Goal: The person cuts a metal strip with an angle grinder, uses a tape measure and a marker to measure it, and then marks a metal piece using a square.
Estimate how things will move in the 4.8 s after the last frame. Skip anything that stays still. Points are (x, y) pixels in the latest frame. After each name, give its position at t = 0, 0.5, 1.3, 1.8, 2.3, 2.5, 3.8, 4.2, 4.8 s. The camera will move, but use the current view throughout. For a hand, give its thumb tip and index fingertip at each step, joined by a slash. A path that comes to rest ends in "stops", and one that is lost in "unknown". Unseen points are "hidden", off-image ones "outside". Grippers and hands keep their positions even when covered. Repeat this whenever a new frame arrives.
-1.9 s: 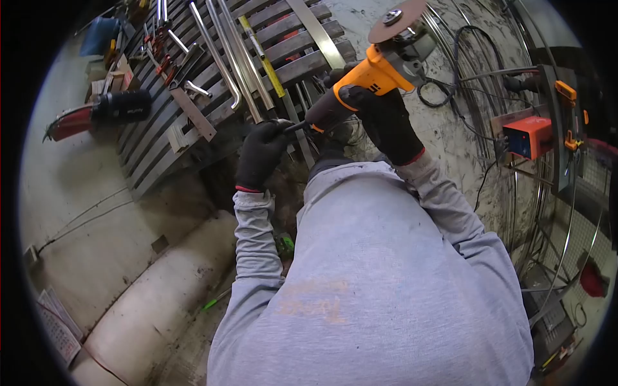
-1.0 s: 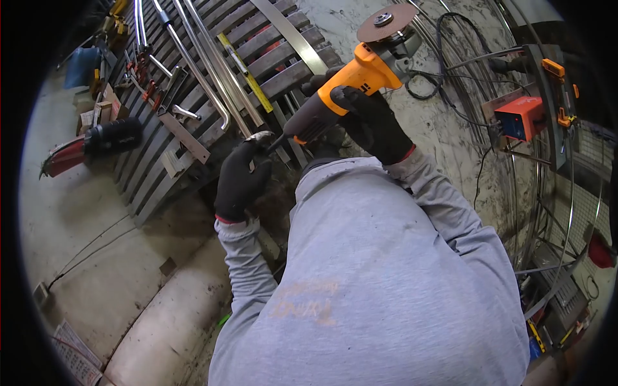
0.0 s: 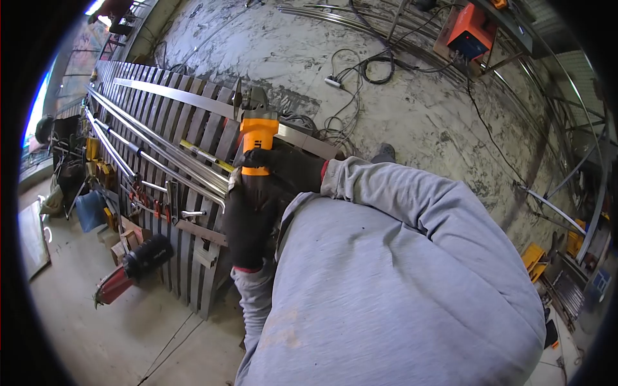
orange angle grinder: (257, 143) (279, 176) (292, 195) (296, 193) stops
left hand: (270, 198)/(244, 176) (303, 202)/(281, 198) (292, 217)/(279, 202) (297, 216)/(284, 198) (299, 219)/(283, 200) (301, 214)/(286, 199) (299, 216)/(285, 200) (302, 212)/(286, 201) (299, 216)/(285, 203)
right hand: (249, 155)/(244, 156) (282, 199)/(269, 185) (319, 151)/(321, 142) (317, 147)/(319, 154) (318, 152)/(319, 151) stops

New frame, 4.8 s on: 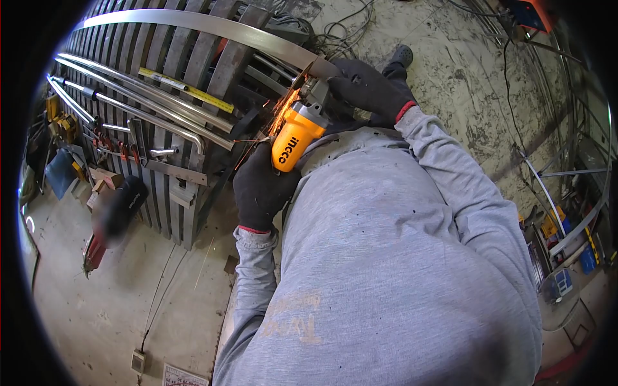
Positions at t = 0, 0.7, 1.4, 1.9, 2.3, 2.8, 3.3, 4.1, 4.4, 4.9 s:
orange angle grinder: (296, 133) (298, 131) (302, 128) (301, 132) (303, 129) (303, 130) (306, 126) (307, 125) (308, 123) (311, 119)
left hand: (296, 166)/(277, 147) (297, 166)/(279, 145) (300, 166)/(281, 148) (300, 168)/(281, 146) (300, 166)/(282, 143) (300, 169)/(283, 145) (298, 165)/(281, 141) (301, 164)/(284, 142) (304, 161)/(286, 137) (308, 159)/(287, 137)

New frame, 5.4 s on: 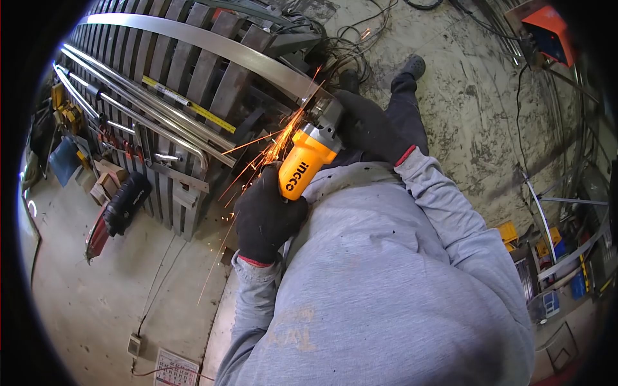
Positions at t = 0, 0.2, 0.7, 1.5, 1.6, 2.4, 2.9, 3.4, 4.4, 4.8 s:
right hand: (335, 119)/(326, 100) (335, 118)/(329, 98) (329, 122)/(323, 104) (330, 122)/(322, 105) (328, 123)/(320, 106) (330, 121)/(321, 101) (327, 124)/(316, 107) (335, 116)/(326, 104) (324, 126)/(316, 111) (335, 120)/(324, 106)

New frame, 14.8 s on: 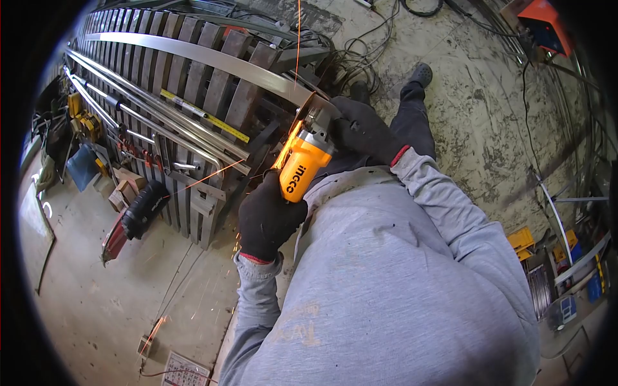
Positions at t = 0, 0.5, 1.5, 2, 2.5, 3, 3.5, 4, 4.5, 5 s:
orange angle grinder: (305, 159) (304, 159) (306, 159) (306, 158) (305, 157) (305, 160) (305, 159) (304, 161) (304, 160) (254, 178)
left hand: (300, 201)/(285, 184) (300, 200)/(284, 183) (299, 198)/(284, 183) (301, 199)/(286, 183) (298, 199)/(284, 185) (302, 196)/(283, 185) (301, 200)/(284, 186) (302, 199)/(283, 188) (303, 198)/(283, 180) (284, 211)/(271, 199)
right hand: (335, 122)/(327, 111) (335, 121)/(326, 110) (331, 125)/(324, 112) (329, 128)/(321, 115) (330, 124)/(320, 115) (334, 115)/(326, 111) (330, 123)/(320, 109) (334, 110)/(329, 102) (340, 115)/(331, 100) (340, 104)/(327, 89)

